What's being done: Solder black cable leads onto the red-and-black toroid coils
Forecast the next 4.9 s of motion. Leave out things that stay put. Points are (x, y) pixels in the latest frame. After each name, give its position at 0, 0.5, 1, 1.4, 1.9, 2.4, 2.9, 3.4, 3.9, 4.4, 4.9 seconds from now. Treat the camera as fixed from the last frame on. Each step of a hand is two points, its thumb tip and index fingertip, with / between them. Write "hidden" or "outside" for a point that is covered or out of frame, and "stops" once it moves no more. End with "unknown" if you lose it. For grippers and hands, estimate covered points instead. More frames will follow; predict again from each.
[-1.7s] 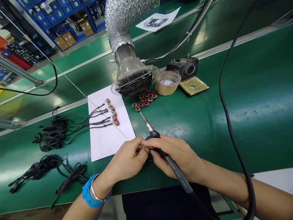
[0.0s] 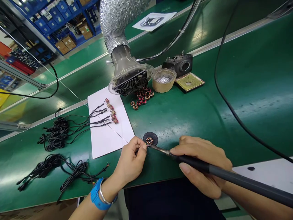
soldering iron: (211, 169) (207, 176) (212, 176) (207, 155) (165, 146) (163, 153) (166, 149) (167, 149) (172, 148) (212, 143) (209, 146)
left hand: (145, 144)/(145, 151) (145, 145)/(145, 152) (146, 145)/(145, 152) (146, 145)/(145, 152) (145, 143)/(145, 152) (146, 144)/(145, 152) (145, 143)/(145, 150) (145, 141)/(145, 150) (148, 138)/(145, 145) stops
right hand: (184, 162)/(172, 156) (182, 167)/(170, 162) (186, 167)/(175, 161) (183, 146)/(179, 136) (151, 141)/(145, 143) (151, 146)/(145, 150) (153, 143)/(147, 144) (154, 143)/(145, 141) (161, 140)/(149, 139) (185, 142)/(177, 136) (185, 145)/(176, 141)

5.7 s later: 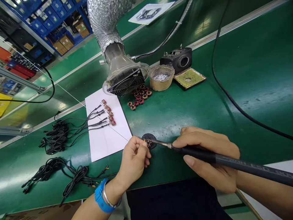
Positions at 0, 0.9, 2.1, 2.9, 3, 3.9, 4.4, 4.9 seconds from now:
soldering iron: (214, 159) (217, 155) (210, 161) (211, 164) (210, 164) (215, 162) (213, 88) (180, 136)
left hand: (146, 141)/(145, 148) (147, 148)/(146, 154) (145, 147)/(145, 153) (147, 146)/(146, 152) (147, 146)/(145, 152) (147, 146)/(146, 152) (144, 143)/(143, 150) (143, 145)/(142, 149)
right hand: (188, 155)/(176, 149) (189, 150)/(176, 143) (186, 160)/(173, 154) (186, 160)/(173, 155) (185, 161)/(172, 156) (188, 157)/(175, 149) (189, 90)/(183, 74) (163, 133)/(159, 131)

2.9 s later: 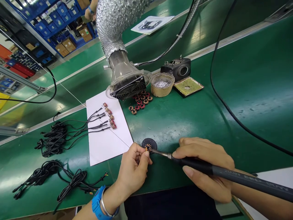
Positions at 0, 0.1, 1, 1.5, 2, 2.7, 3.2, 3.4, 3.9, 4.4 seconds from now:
soldering iron: (212, 170) (211, 170) (216, 168) (212, 97) (181, 142) (169, 145) (162, 133) (162, 134) (161, 142) (159, 140)
red-and-black toroid coil: (148, 148) (148, 148) (148, 148) (148, 148) (148, 148) (158, 150) (151, 142) (149, 143) (147, 149) (148, 152)
bundled black cable: (76, 180) (76, 180) (77, 179) (77, 179) (76, 179) (77, 177) (68, 184) (68, 182) (71, 179) (71, 178)
thin silver solder wire: (120, 139) (120, 139) (121, 139) (118, 138) (119, 137) (120, 139) (113, 133) (114, 135) (119, 130) (117, 135)
left hand: (148, 151)/(146, 157) (147, 151)/(146, 157) (148, 151)/(146, 157) (145, 147)/(144, 154) (144, 149)/(142, 153) (147, 156)/(146, 143) (137, 145)/(139, 143) (137, 149)/(141, 146) (138, 152)/(144, 150) (137, 151)/(141, 148)
right hand: (187, 166)/(175, 160) (187, 166)/(174, 161) (190, 163)/(177, 155) (189, 98)/(185, 83) (164, 138)/(160, 136) (160, 152)/(155, 144) (151, 147)/(144, 135) (148, 143)/(146, 137) (149, 146)/(142, 145) (156, 156)/(139, 142)

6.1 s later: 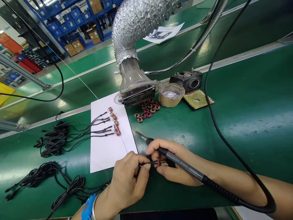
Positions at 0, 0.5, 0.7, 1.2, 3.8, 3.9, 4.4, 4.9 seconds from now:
soldering iron: (169, 155) (170, 152) (173, 155) (171, 153) hidden (142, 159) (121, 147) (138, 148)
red-and-black toroid coil: (157, 164) (158, 159) (159, 158) (160, 161) hidden hidden hidden (118, 136)
bundled black cable: (74, 186) (72, 187) (73, 187) (72, 188) (38, 194) outside (46, 152) (49, 154)
thin silver solder wire: (124, 142) (122, 142) (124, 143) (123, 144) (45, 132) outside (47, 114) (56, 116)
left hand: (145, 165)/(149, 164) (144, 165)/(147, 164) (147, 167)/(149, 165) (146, 164)/(148, 165) (35, 201)/(39, 186) outside/(0, 179) (46, 146)/(53, 137) (57, 148)/(63, 144)
right hand: (160, 172)/(149, 157) (154, 163)/(147, 148) (156, 162)/(148, 149) (163, 168)/(148, 146) unknown

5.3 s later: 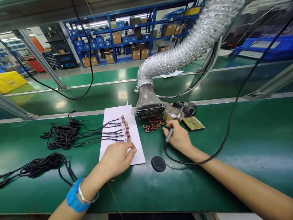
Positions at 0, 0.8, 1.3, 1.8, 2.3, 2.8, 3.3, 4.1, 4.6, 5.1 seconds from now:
soldering iron: (172, 130) (170, 139) (174, 165) (181, 167) (183, 167) (173, 166) (177, 162) (185, 156) (184, 160) (180, 168)
red-and-black toroid coil: hidden (161, 136) (161, 163) (161, 161) (161, 161) (159, 164) (163, 163) (161, 161) (164, 159) (164, 160)
thin silver solder wire: (127, 104) (135, 131) (137, 136) (138, 141) (138, 140) (137, 140) (138, 141) (137, 143) (138, 143) (139, 145)
left hand: (134, 149)/(134, 152) (153, 160)/(151, 153) (156, 170)/(156, 159) (161, 169)/(158, 174) (158, 165)/(159, 173) (156, 167)/(156, 164) (158, 167)/(156, 166) (159, 162)/(154, 166) (162, 163)/(159, 173) (160, 163)/(158, 173)
right hand: (165, 128)/(167, 126) (162, 140)/(163, 136) (166, 165)/(163, 161) (171, 165)/(169, 164) (170, 163)/(170, 160) (168, 158)/(160, 159) (172, 161)/(163, 154) (174, 157)/(168, 147) (176, 159)/(170, 150) (172, 163)/(165, 158)

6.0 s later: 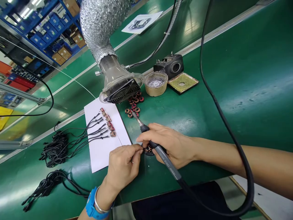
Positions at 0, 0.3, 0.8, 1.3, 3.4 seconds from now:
soldering iron: (158, 149) (164, 145) (160, 156) (163, 149) hidden
thin silver solder wire: (119, 139) (119, 140) (118, 141) (119, 139) (73, 152)
left hand: (139, 151)/(142, 150) (140, 151)/(143, 147) (139, 154)/(140, 151) (136, 150)/(141, 149) (92, 194)/(95, 197)
right hand: (153, 150)/(140, 144) (159, 147)/(143, 138) (151, 149)/(138, 146) (154, 146)/(142, 143) unknown

